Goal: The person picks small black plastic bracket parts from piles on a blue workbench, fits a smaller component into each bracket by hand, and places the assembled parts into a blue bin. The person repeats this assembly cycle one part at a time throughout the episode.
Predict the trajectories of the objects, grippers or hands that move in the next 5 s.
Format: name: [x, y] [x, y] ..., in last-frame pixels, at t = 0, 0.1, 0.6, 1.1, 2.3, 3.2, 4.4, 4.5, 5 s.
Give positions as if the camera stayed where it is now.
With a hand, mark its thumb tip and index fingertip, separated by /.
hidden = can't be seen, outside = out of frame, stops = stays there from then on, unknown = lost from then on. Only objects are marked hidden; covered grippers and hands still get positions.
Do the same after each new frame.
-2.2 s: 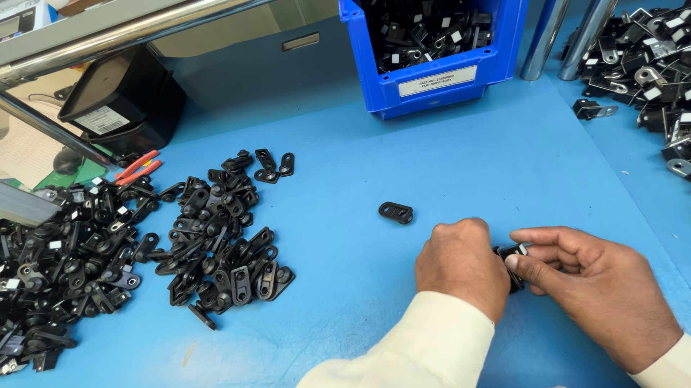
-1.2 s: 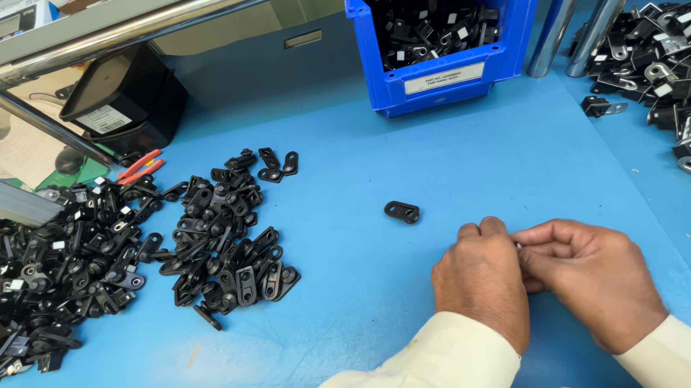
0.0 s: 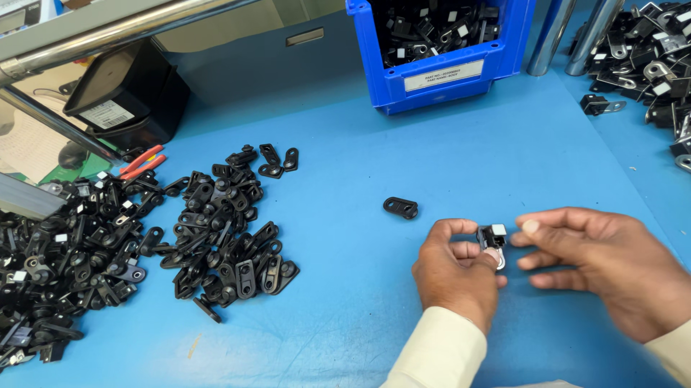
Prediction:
black plastic slotted cover: [487, 244] [490, 243] [509, 250] [501, 245] [509, 233] [538, 232] [536, 240] [534, 238] [510, 232]
metal bracket with black block and white pad: [494, 242] [498, 242] [511, 246] [506, 245] [505, 229] [551, 232] [547, 239] [539, 240] [520, 235]
left hand: [496, 254]/[479, 230] [498, 256]/[482, 232] [527, 265]/[504, 238] [516, 262]/[497, 225] [522, 244]/[494, 220] [541, 236]/[526, 231] [545, 243]/[518, 230] [536, 242]/[514, 232] [516, 241]/[500, 236]
right hand: [532, 230]/[525, 234] [534, 234]/[529, 247] [526, 246]/[528, 266] [532, 258]/[526, 250] [536, 256]/[527, 256] [580, 226]/[561, 235] [570, 241]/[548, 245] [575, 246]/[548, 249] [539, 226]/[530, 243]

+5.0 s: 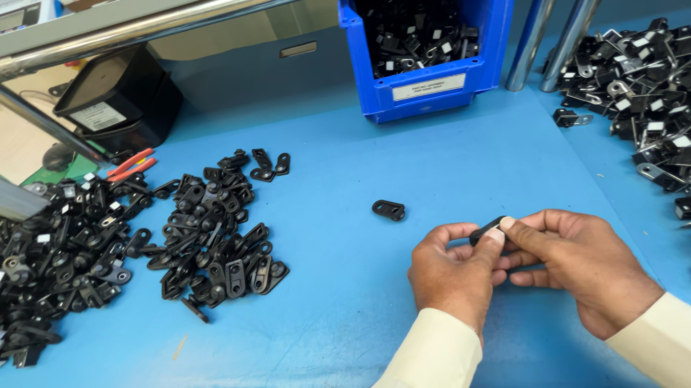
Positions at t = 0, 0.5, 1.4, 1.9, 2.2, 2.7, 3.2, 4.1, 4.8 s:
black plastic slotted cover: [488, 230] [476, 236] [431, 231] hidden hidden hidden hidden hidden hidden
metal bracket with black block and white pad: [497, 231] [483, 229] [430, 223] hidden hidden hidden hidden hidden hidden
black plastic slotted cover: [389, 210] [389, 210] [389, 210] [389, 210] [389, 210] [395, 211] [392, 218] [474, 240] [523, 263]
metal bracket with black block and white pad: [570, 117] [570, 117] [570, 117] [570, 117] [563, 115] [575, 137] [611, 154] [534, 214] [532, 250]
left hand: [493, 234]/[479, 232] [476, 251]/[465, 225] [433, 265]/[411, 240] [361, 233]/[352, 219] [366, 225]/[360, 211] [384, 212]/[399, 194] [391, 221]/[385, 212] [454, 230]/[451, 232] [505, 247]/[502, 261]
right hand: [515, 225]/[507, 241] [511, 230]/[503, 235] [440, 209]/[436, 206] [515, 144]/[519, 143] [537, 92]/[541, 90] [539, 120]/[538, 107] [571, 144]/[573, 133] [533, 227]/[537, 203] [541, 265]/[547, 241]

